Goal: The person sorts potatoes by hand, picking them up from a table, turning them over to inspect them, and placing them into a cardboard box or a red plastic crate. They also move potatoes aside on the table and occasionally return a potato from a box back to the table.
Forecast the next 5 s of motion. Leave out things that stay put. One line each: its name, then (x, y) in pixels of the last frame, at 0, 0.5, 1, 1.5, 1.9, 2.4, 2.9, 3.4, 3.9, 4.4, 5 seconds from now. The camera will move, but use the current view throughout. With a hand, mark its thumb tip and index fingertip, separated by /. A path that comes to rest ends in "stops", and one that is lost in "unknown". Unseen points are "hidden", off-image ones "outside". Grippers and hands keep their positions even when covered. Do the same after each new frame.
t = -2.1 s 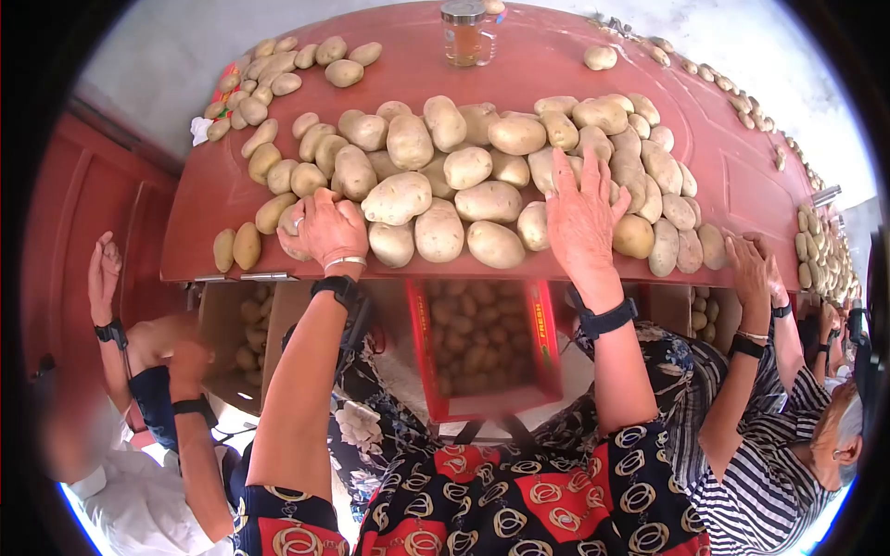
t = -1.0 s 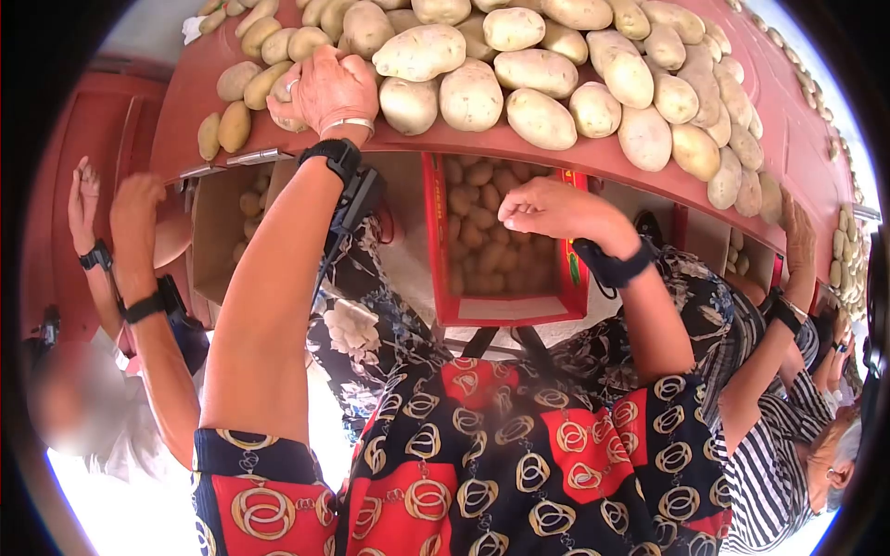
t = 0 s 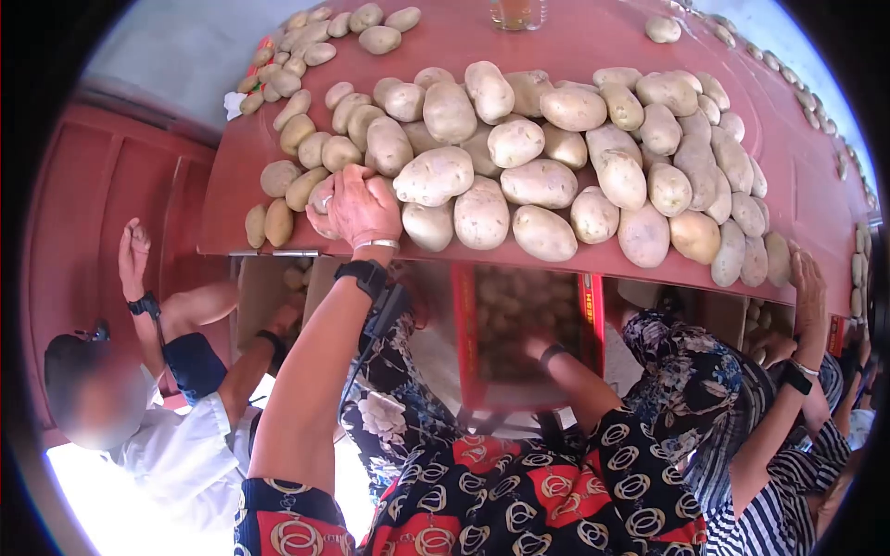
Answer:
long pale potato: hidden (516, 241) (503, 183) stops
pinkish oblong potato: hidden hidden hidden hidden hidden hidden hidden hidden hidden (580, 220) (555, 171)
right hand: (509, 355)/(511, 338) (504, 280)/(525, 224) (513, 223)/(530, 197) (564, 283)/(565, 273) (572, 265)/(569, 257) (516, 279)/(512, 268) (480, 321)/(483, 304) (507, 332)/(510, 320) (482, 322)/(487, 321) (563, 236)/(596, 201) (516, 318)/(522, 315)

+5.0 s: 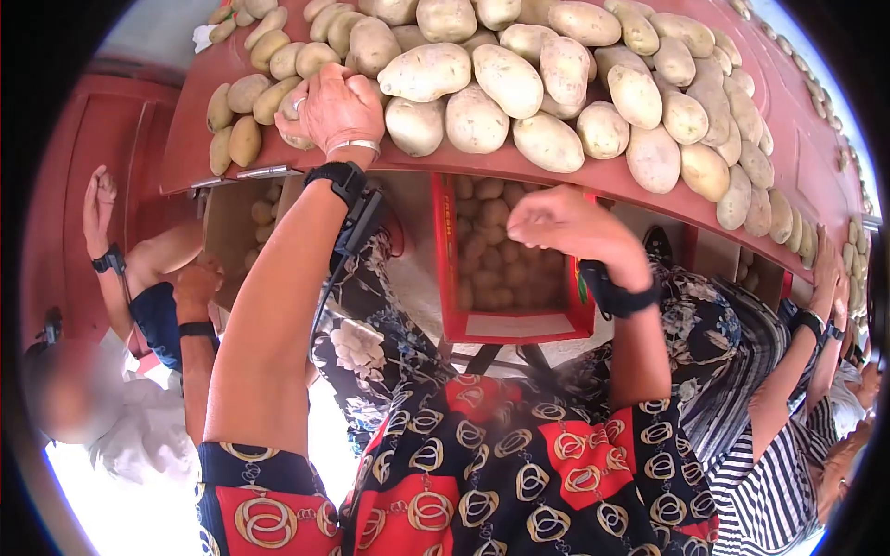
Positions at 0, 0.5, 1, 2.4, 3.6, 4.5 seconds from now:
left hand: (353, 80)/(350, 78) (355, 80)/(351, 79) (356, 78)/(352, 75) (353, 75)/(351, 73) (350, 77)/(346, 73) (618, 297)/(620, 256)
right hand: (517, 229)/(523, 228) (461, 239)/(455, 229) (460, 259)/(461, 252) (480, 211)/(488, 208) (514, 290)/(505, 275) (690, 319)/(674, 296)

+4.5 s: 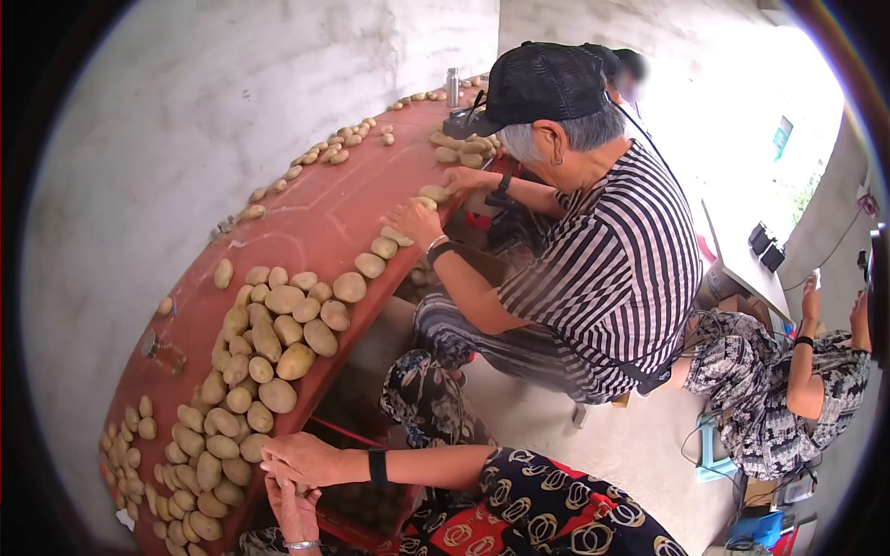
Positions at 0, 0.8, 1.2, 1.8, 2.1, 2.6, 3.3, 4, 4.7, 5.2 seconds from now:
oblong tan potato: hidden (122, 527) (93, 470) (177, 461) (184, 459) stops
right hand: (265, 463)/(275, 458) (268, 350)/(263, 329) (266, 355)/(252, 341) (265, 354)/(251, 341) (266, 356)/(253, 341) (264, 357)/(251, 341) (213, 443)/(211, 439) (224, 479)/(220, 471) (225, 447)/(230, 442) (214, 406)/(221, 411)

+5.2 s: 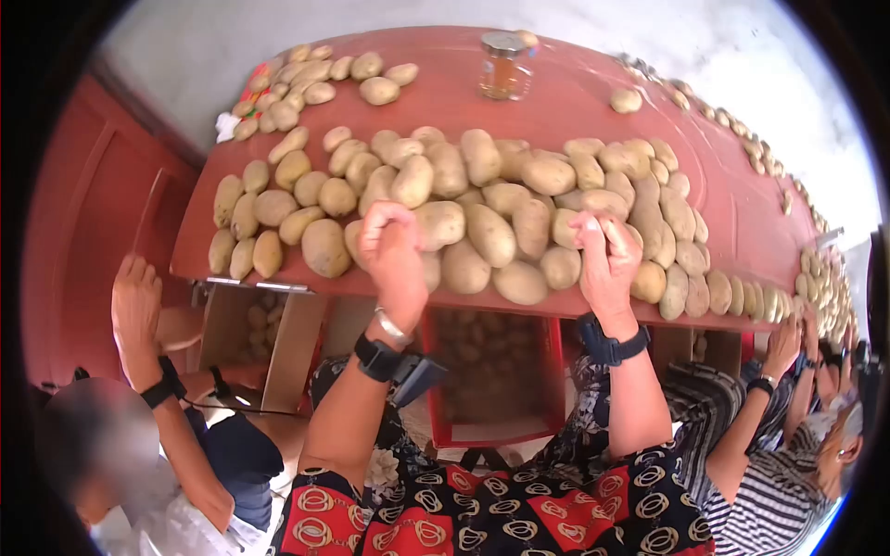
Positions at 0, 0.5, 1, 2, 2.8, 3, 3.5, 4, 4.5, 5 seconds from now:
pinkish oblong potato: (531, 227) (531, 227) (530, 235) (539, 266) (509, 238) (509, 238) (509, 242) (521, 232) (512, 218) (519, 238)
left hand: (402, 221)/(410, 224) (406, 220)/(410, 218) (452, 212)/(459, 208) (517, 246)/(551, 267) (508, 247)/(507, 211) (510, 246)/(505, 208) (508, 256)/(507, 206) (523, 249)/(510, 203) (517, 247)/(492, 187) (503, 249)/(512, 213)
right hand: (583, 219)/(577, 230) (538, 239)/(546, 186) (536, 245)/(521, 206) (548, 235)/(532, 240) (515, 261)/(516, 202) (515, 260)/(516, 200) (517, 262)/(514, 208) (535, 254)/(525, 196) (525, 234)/(528, 192) (525, 242)/(511, 194)

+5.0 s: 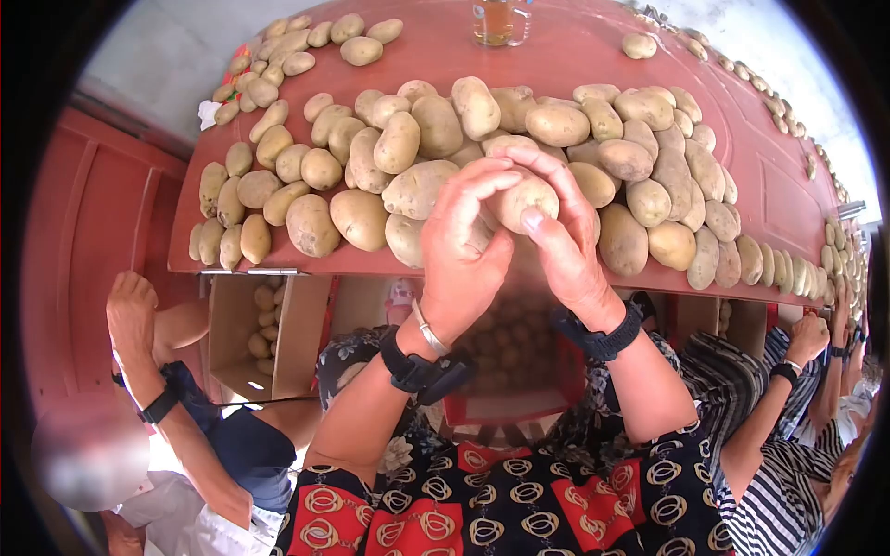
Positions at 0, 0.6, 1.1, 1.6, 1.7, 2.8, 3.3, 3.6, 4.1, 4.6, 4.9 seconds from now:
pinkish oblong potato: (526, 202) (525, 207) (585, 187) (585, 187) (583, 187) (587, 247) hidden hidden hidden hidden hidden
pinkish potato with dark blemish: (624, 160) (624, 160) (624, 160) (624, 160) (624, 160) (624, 160) (624, 160) (622, 153) (631, 160) (563, 277) (566, 336)
left hand: (506, 219)/(512, 177) (506, 225)/(510, 180) (399, 166)/(419, 163) (462, 191)/(461, 154) (492, 209)/(491, 166) (514, 219)/(510, 174) (515, 219)/(511, 171) (519, 218)/(514, 172) (522, 225)/(520, 173) stops
right hand: (530, 212)/(511, 152) (562, 207)/(518, 163) (492, 295)/(477, 284) (584, 180)/(588, 167) (581, 186)/(583, 168) (587, 226)/(556, 231) (576, 229)/(569, 212) (625, 154)/(631, 133) (626, 157)/(630, 121) (539, 295)/(536, 294) (536, 281)/(534, 276)

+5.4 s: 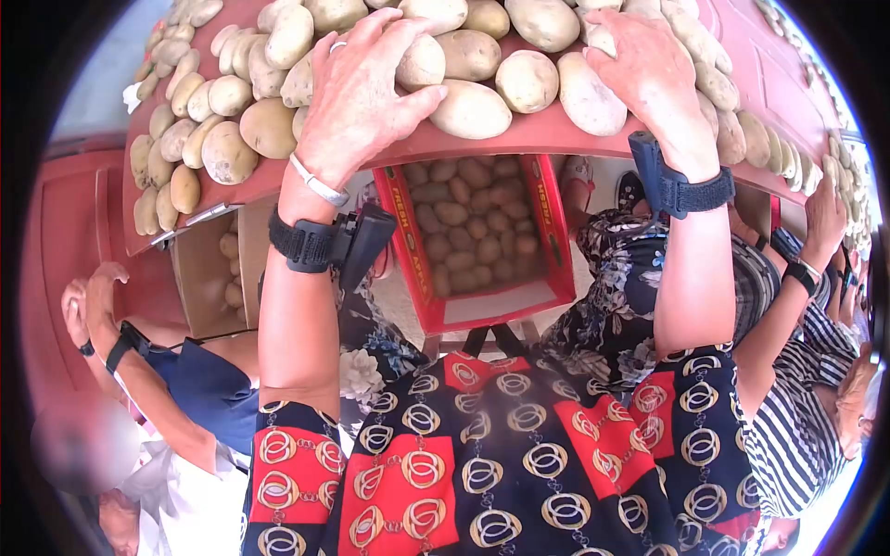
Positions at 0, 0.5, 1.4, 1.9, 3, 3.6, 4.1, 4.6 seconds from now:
small oval yellowish potato: (606, 42) (622, 28) hidden hidden hidden hidden hidden hidden
dusty brown potato: hidden hidden hidden hidden (648, 7) (632, 15) (700, 12) (634, 17)
left hand: (440, 84)/(438, 21) (419, 88)/(438, 20) (403, 88)/(425, 21) (392, 24)/outside (499, 132)/(514, 100) (437, 56)/(440, 26) (433, 50)/(438, 21) (294, 33)/(280, 15)
right hand: (600, 34)/(612, 13) (619, 2)/outside (465, 217)/(449, 202) outside (604, 31)/(654, 11) (607, 33)/outside (683, 8)/outside (630, 24)/(631, 1)

